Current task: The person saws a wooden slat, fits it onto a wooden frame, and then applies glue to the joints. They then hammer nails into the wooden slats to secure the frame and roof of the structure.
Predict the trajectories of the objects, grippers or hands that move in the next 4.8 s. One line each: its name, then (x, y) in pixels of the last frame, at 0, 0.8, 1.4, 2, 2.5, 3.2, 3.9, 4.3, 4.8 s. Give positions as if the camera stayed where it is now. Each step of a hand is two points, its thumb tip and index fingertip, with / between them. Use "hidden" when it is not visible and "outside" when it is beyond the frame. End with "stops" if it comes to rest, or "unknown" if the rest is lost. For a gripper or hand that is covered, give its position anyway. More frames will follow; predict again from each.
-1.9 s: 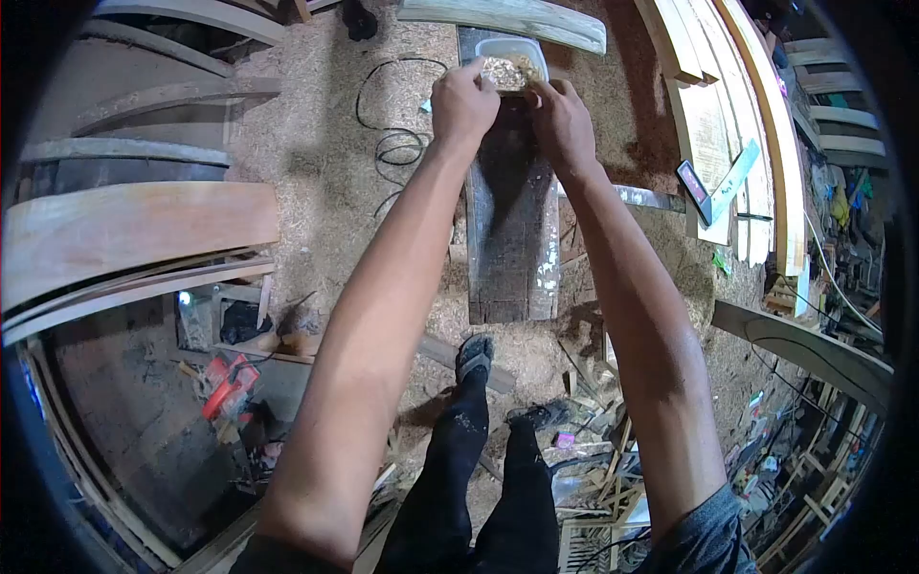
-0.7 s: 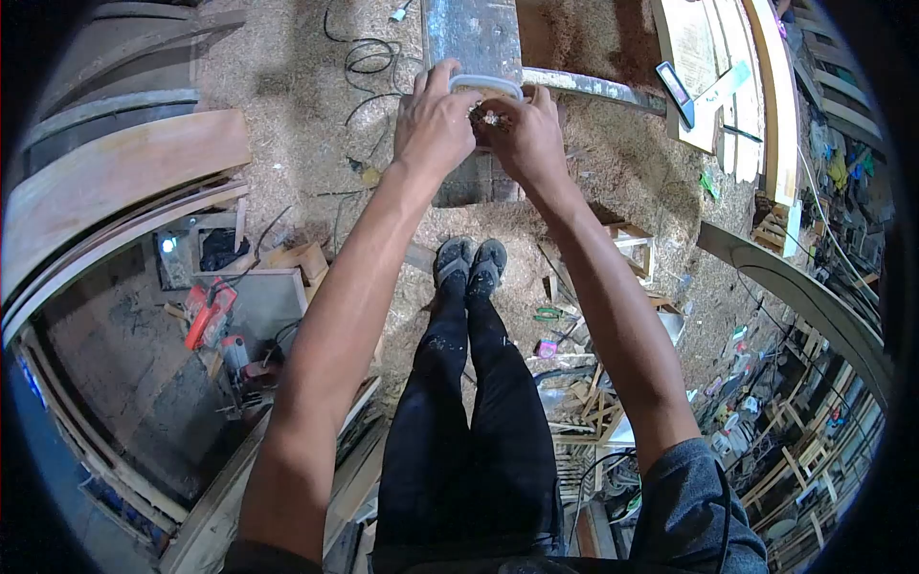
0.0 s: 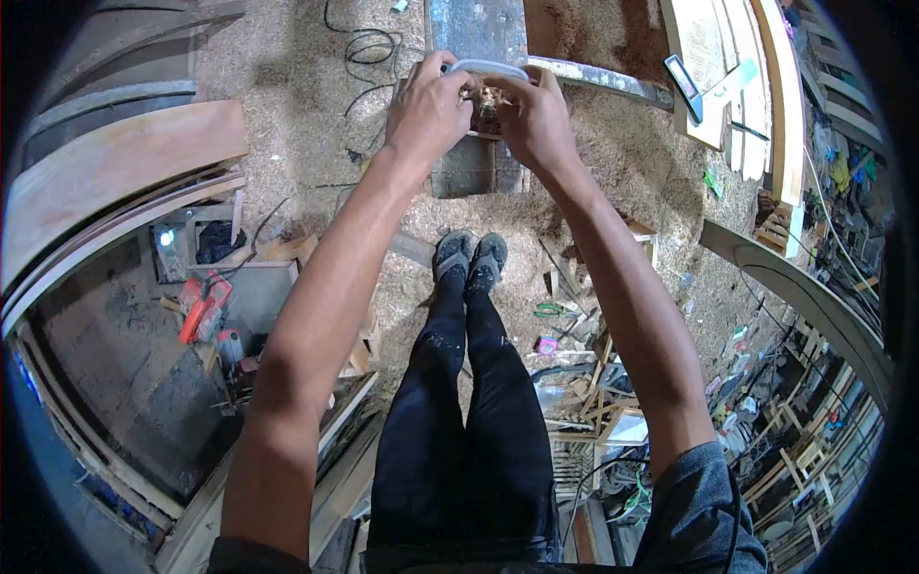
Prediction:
left hand: (468, 104)/(465, 86) (468, 98)/(469, 80) (453, 81)/(465, 71) (453, 83)/(466, 74) (453, 86)/(466, 77) (455, 88)/(466, 77) (456, 88)/(468, 76) (462, 94)/(468, 79) (456, 85)/(456, 70)
right hand: (493, 106)/(493, 83) (507, 94)/(515, 86) (478, 110)/(480, 92) (481, 112)/(479, 92) (499, 102)/(497, 88) (498, 102)/(498, 86) (488, 108)/(494, 92) (495, 88)/(503, 81) (501, 87)/(503, 78)

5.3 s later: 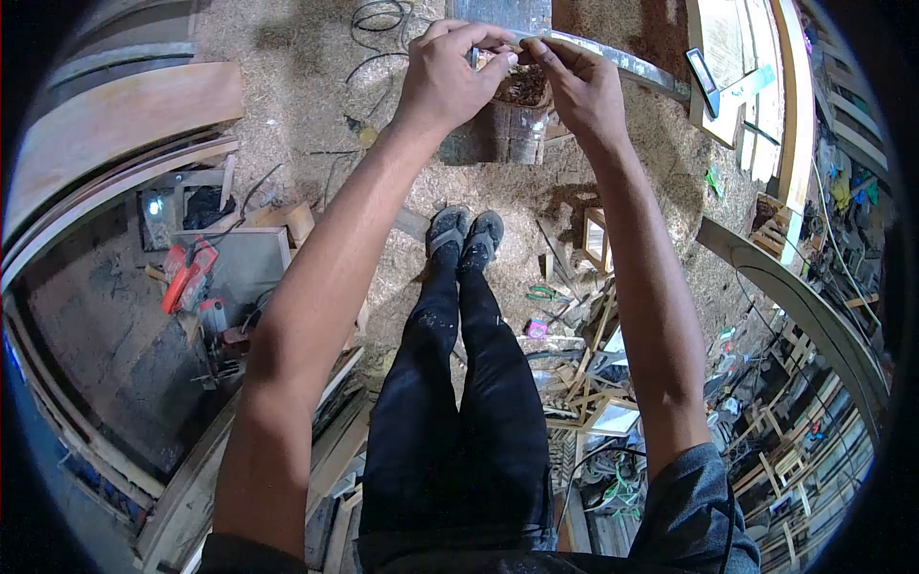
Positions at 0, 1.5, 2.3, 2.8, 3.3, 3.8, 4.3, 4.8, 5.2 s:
small metal nails: hidden hidden hidden hidden (545, 76) (638, 137) (699, 302) (681, 358) (645, 348)
left hand: (511, 58)/(512, 39) (487, 67)/(495, 55) (484, 66)/(488, 56) (498, 71)/(499, 62) (540, 79)/(532, 69) (640, 130)/(626, 122) (700, 302)/(698, 295) (686, 355)/(684, 353) (647, 350)/(644, 350)
right hand: (531, 46)/(526, 44) (523, 86)/(525, 67) (541, 67)/(546, 61) (544, 79)/(542, 69) (570, 92)/(571, 77) (644, 149)/(635, 146) (702, 306)/(694, 301) (664, 370)/(660, 366) (627, 383)/(627, 384)

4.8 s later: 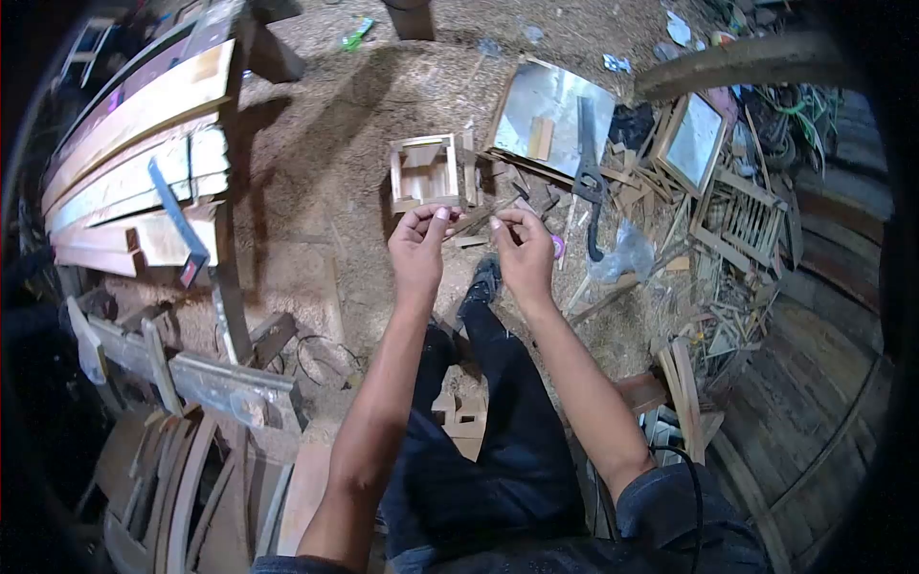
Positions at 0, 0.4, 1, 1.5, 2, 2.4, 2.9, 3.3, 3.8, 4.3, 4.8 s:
wooden-handled hammer: hidden (508, 214) (508, 214) (508, 214) (508, 214) (508, 214) (508, 214) (508, 214) (510, 212) (507, 219) (520, 233)
small metal nails: (451, 215) (493, 211) hidden hidden hidden hidden hidden hidden hidden hidden hidden
left hand: (442, 209)/(445, 207) (497, 207)/(500, 208) (534, 144)/(532, 138) (536, 130)/(535, 128) (546, 142)/(545, 136) (545, 148)/(544, 143) (525, 202)/(527, 197) (506, 203)/(505, 200) (503, 195)/(502, 194) (503, 191)/(502, 192) (508, 194)/(511, 196)
right hand: (493, 218)/(492, 219) (564, 217)/(572, 211) (546, 148)/(553, 141) (544, 153)/(545, 150) (552, 158)/(558, 143) (558, 164)/(562, 157) (540, 217)/(542, 215) (515, 209)/(513, 208) (512, 206)/(512, 209) (510, 208)/(506, 206) (518, 200)/(518, 204)

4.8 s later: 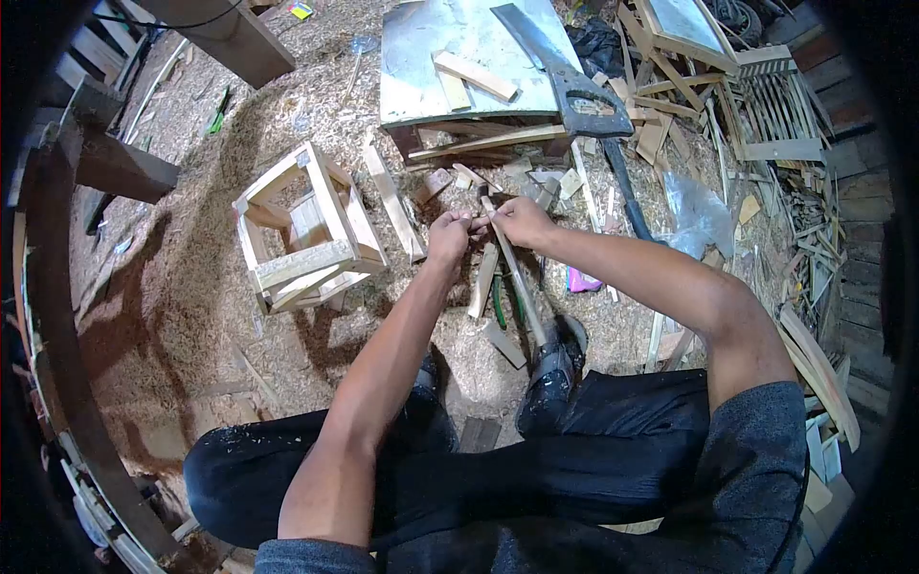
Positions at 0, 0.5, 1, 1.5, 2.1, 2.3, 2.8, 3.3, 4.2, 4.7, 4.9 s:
wooden-handled hammer: (513, 264) (548, 203) (537, 113) (527, 120) (526, 123) (542, 131) (555, 134) (551, 130) stops
small metal nails: hidden (463, 143) (472, 79) (459, 71) (447, 81) (464, 75) (479, 89) (483, 92) stops
left hand: (467, 212)/(474, 214) (460, 140)/(464, 138) (467, 78)/(463, 71) (449, 75)/(455, 65) (443, 81)/(444, 74) (463, 75)/(463, 71) (478, 86)/(472, 89) (483, 91)/(474, 93) stops
right hand: (491, 215)/(497, 224) (529, 165)/(528, 171) (498, 102)/(520, 77) (479, 107)/(496, 88) (475, 104)/(487, 87) (508, 98)/(514, 86) (521, 99)/(523, 97) (511, 97)/(519, 82) (506, 100)/(503, 92) stops

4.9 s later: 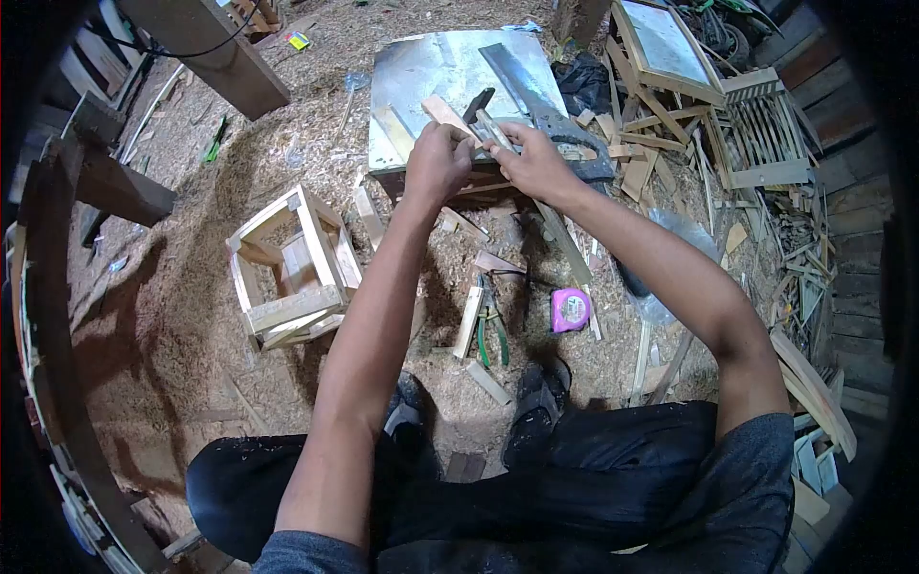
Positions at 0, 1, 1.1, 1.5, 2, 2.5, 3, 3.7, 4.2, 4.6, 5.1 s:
wooden-handled hammer: (527, 177) (529, 135) (532, 141) (536, 146) (528, 137) (510, 151) (491, 146) (525, 143) (533, 153) (530, 167) (527, 142)
left hand: (470, 140)/(459, 142) (467, 143)/(458, 143) (467, 143)/(458, 143) (469, 143)/(460, 142) (468, 144)/(459, 144) (469, 143)/(461, 142) (444, 132)/(437, 130) (476, 147)/(465, 145) stops
right hand: (487, 143)/(483, 133) (501, 131)/(497, 122) (504, 148)/(498, 141) (513, 156)/(509, 147) (511, 138)/(504, 122) (485, 161)/(496, 123) (468, 156)/(482, 118) (513, 144)/(514, 113) (542, 175)/(529, 134) (538, 176)/(521, 138) (540, 159)/(533, 122)

